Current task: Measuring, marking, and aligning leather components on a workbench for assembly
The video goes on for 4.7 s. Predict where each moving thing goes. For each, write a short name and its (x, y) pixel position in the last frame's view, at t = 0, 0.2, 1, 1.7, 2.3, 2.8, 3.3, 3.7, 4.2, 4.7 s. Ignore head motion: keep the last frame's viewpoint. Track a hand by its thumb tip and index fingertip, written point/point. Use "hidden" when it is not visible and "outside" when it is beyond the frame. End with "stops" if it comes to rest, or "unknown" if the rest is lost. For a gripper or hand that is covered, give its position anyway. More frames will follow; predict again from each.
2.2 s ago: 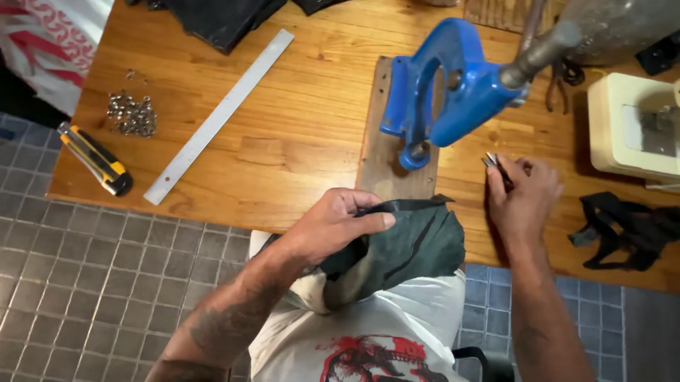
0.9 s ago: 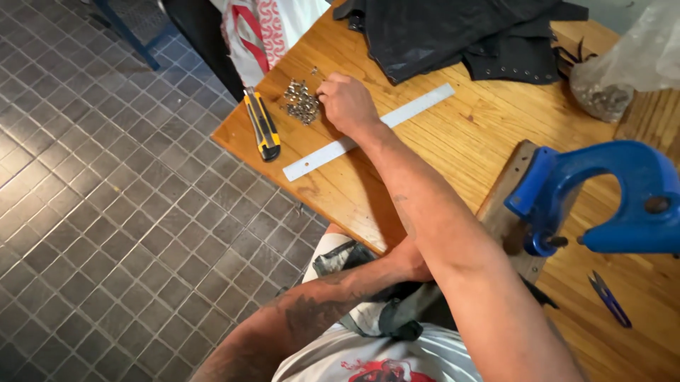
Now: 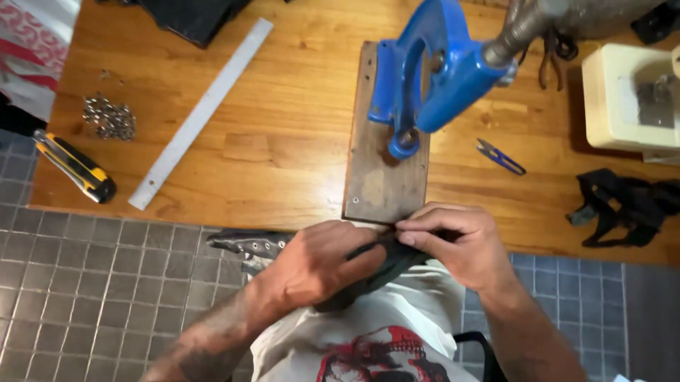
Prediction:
green leather panel with black eyelet edge: (372, 271) (388, 259) (390, 258) (371, 269) (377, 264) (370, 264) (372, 264) (376, 265) (376, 267) (377, 275)
left hand: (377, 260)/(385, 251) (378, 269)/(384, 268) (382, 264)/(372, 272) (392, 241)/(391, 225) (394, 230)/(392, 219) (394, 230)/(393, 225) (403, 228)/(407, 223) (405, 232)/(406, 227) (400, 229)/(402, 225) (403, 234)/(403, 225)
right hand: (399, 237)/(400, 232) (401, 246)/(403, 242) (397, 244)/(395, 245) (403, 245)/(400, 231) (404, 221)/(398, 219) (405, 224)/(401, 222) (413, 231)/(406, 232) (411, 225)/(407, 225) (406, 241)/(406, 230) (404, 234)/(402, 227)

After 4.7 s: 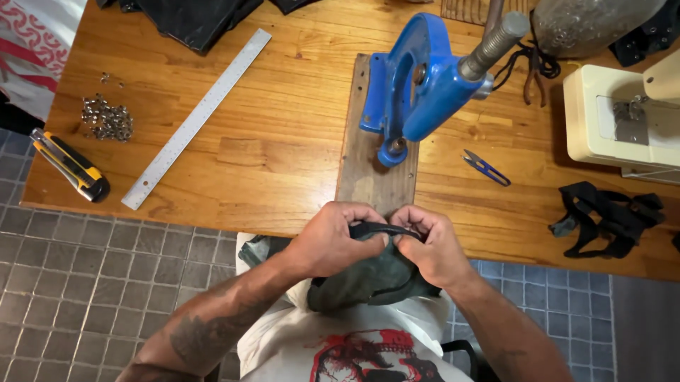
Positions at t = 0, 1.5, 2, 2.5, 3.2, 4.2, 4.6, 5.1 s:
green leather panel with black eyelet edge: (363, 278) (370, 269) (369, 246) (387, 220) (386, 223) (383, 222) (392, 226) (392, 230)
blue lever press on wooden base: (413, 90) (413, 90) (413, 90) (413, 90) (413, 90) (428, 93) (439, 94) (469, 130)
left hand: (388, 238)/(389, 230) (380, 239)/(379, 234) (375, 211)/(376, 210) (390, 139)/(387, 146) (393, 142)/(387, 144) (392, 137)/(381, 143) (391, 137)/(384, 144) (387, 133)/(381, 132)
right hand: (391, 239)/(389, 232) (381, 231)/(382, 218) (408, 212)/(406, 212) (414, 130)/(424, 143) (414, 141)/(420, 148) unknown

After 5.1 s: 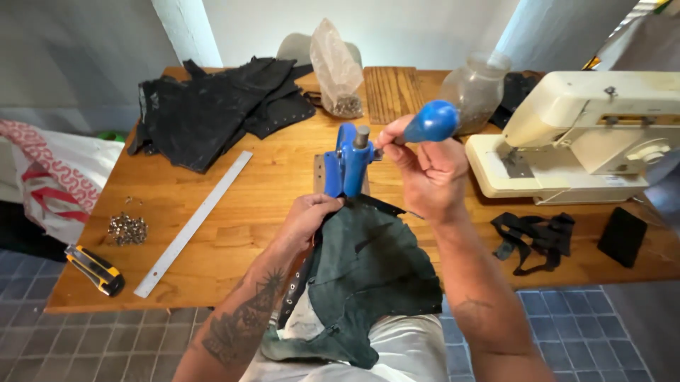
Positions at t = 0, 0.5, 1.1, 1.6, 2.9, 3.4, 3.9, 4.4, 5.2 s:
green leather panel with black eyelet edge: (363, 276) outside outside (357, 331) (331, 216) (316, 195) (318, 196) (316, 180) (321, 235)
blue lever press on wooden base: (348, 162) (348, 216) (338, 190) (345, 212) (324, 79) (324, 100) (325, 112) stops
left hand: (342, 200)/(339, 201) (434, 115)/(450, 82) (475, 249)/(433, 278) (473, 199)/(432, 232) (399, 39)/(381, 74) unknown
right hand: (382, 142)/(383, 130) (405, 146)/(395, 134) (383, 176)/(368, 163) (356, 197)/(349, 185) (335, 166)/(337, 148) (332, 171)/(348, 136) (332, 176)/(350, 140) (358, 132)/(361, 114) (412, 189)/(410, 191)

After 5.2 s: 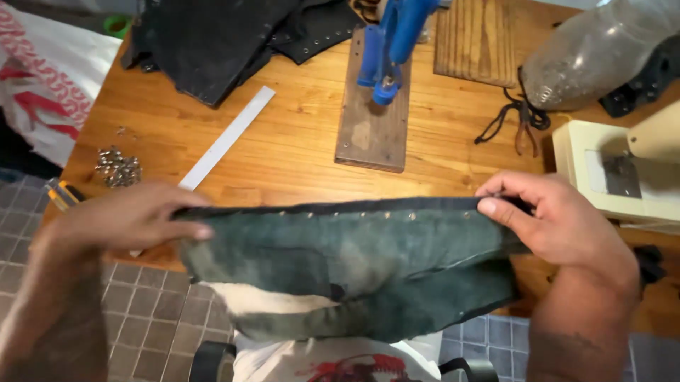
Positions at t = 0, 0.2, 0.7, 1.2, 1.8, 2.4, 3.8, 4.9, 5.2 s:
green leather panel with black eyelet edge: (351, 265) (289, 238) (308, 243) (316, 258) (306, 261) (315, 233) (315, 241) stops
blue thread snips: (490, 222) (490, 222) (490, 222) (490, 222) (490, 222) (490, 222) (407, 229) (403, 218) (407, 215)
left hand: (207, 233)/(204, 246) (149, 168)/(146, 177) (207, 174)/(198, 172) (187, 213)/(196, 218) (276, 243)/(293, 237) (396, 210)/(393, 205) (383, 221)/(385, 222) (392, 225)/(386, 235) (392, 227)/(388, 231)
right hand: (483, 207)/(479, 205) (472, 228)/(462, 208) (418, 216)/(425, 206) (422, 233)/(427, 240) (431, 240)/(420, 237) (463, 238)/(456, 228) (397, 232)/(410, 222) (397, 234)/(394, 221) (396, 222)/(402, 219)

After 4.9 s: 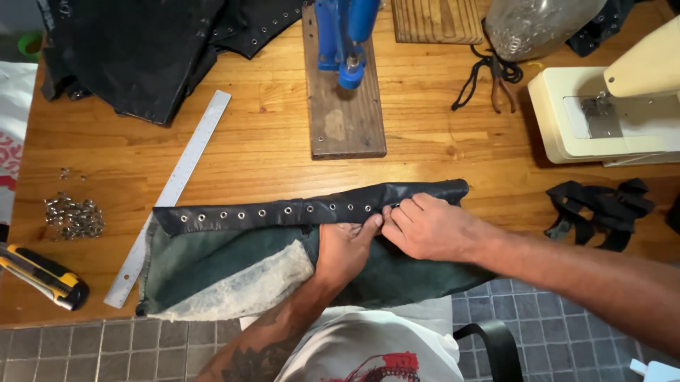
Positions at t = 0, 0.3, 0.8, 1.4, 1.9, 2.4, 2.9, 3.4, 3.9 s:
left hand: (385, 215)/(380, 226) (385, 218)/(382, 222) (387, 205)/(381, 206) (388, 211)/(380, 204) (387, 214)/(379, 211) (385, 207)/(375, 203) (381, 206)/(370, 201) (385, 211)/(376, 203) (388, 209)/(382, 204)
right hand: (393, 228)/(386, 214) (388, 212)/(394, 207) (396, 203)/(404, 223) (387, 216)/(397, 212) (397, 224)/(391, 208) (394, 228)/(393, 218) (397, 226)/(393, 218) (397, 225)/(397, 216) (398, 220)/(390, 214)

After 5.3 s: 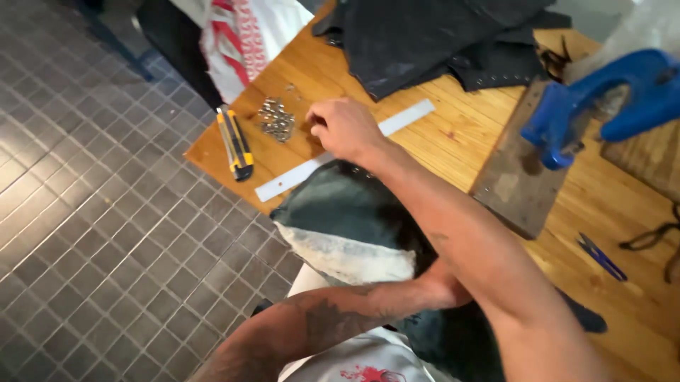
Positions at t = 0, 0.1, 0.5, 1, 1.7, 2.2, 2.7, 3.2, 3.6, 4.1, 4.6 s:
green leather panel with black eyelet edge: (409, 260) (405, 256) (389, 253) (409, 271) (419, 272) (425, 271) (438, 270) (440, 289) (441, 290) (451, 299) (453, 299)
small metal eyelet: (299, 97) (299, 97) (299, 97) (477, 137) (524, 289) hidden hidden hidden hidden hidden hidden
left hand: (482, 250)/(475, 238) (468, 237)/(461, 224) (434, 211)/(429, 201) (510, 281)/(507, 270) (495, 283)/(496, 275) (510, 273)/(501, 288) (504, 300)/(511, 284) (530, 268)/(534, 261) (528, 265)/(532, 263) (523, 262)/(525, 260) (526, 266)/(522, 260)
right hand: (312, 128)/(311, 125) (303, 115)/(300, 111) (300, 98)/(299, 98) (461, 148)/(470, 133) (518, 286)/(526, 283) (519, 294)/(526, 281) (551, 282)/(546, 273) (534, 272)/(536, 264) (533, 269)/(533, 262) (540, 268)/(541, 269) (544, 273)/(541, 277)

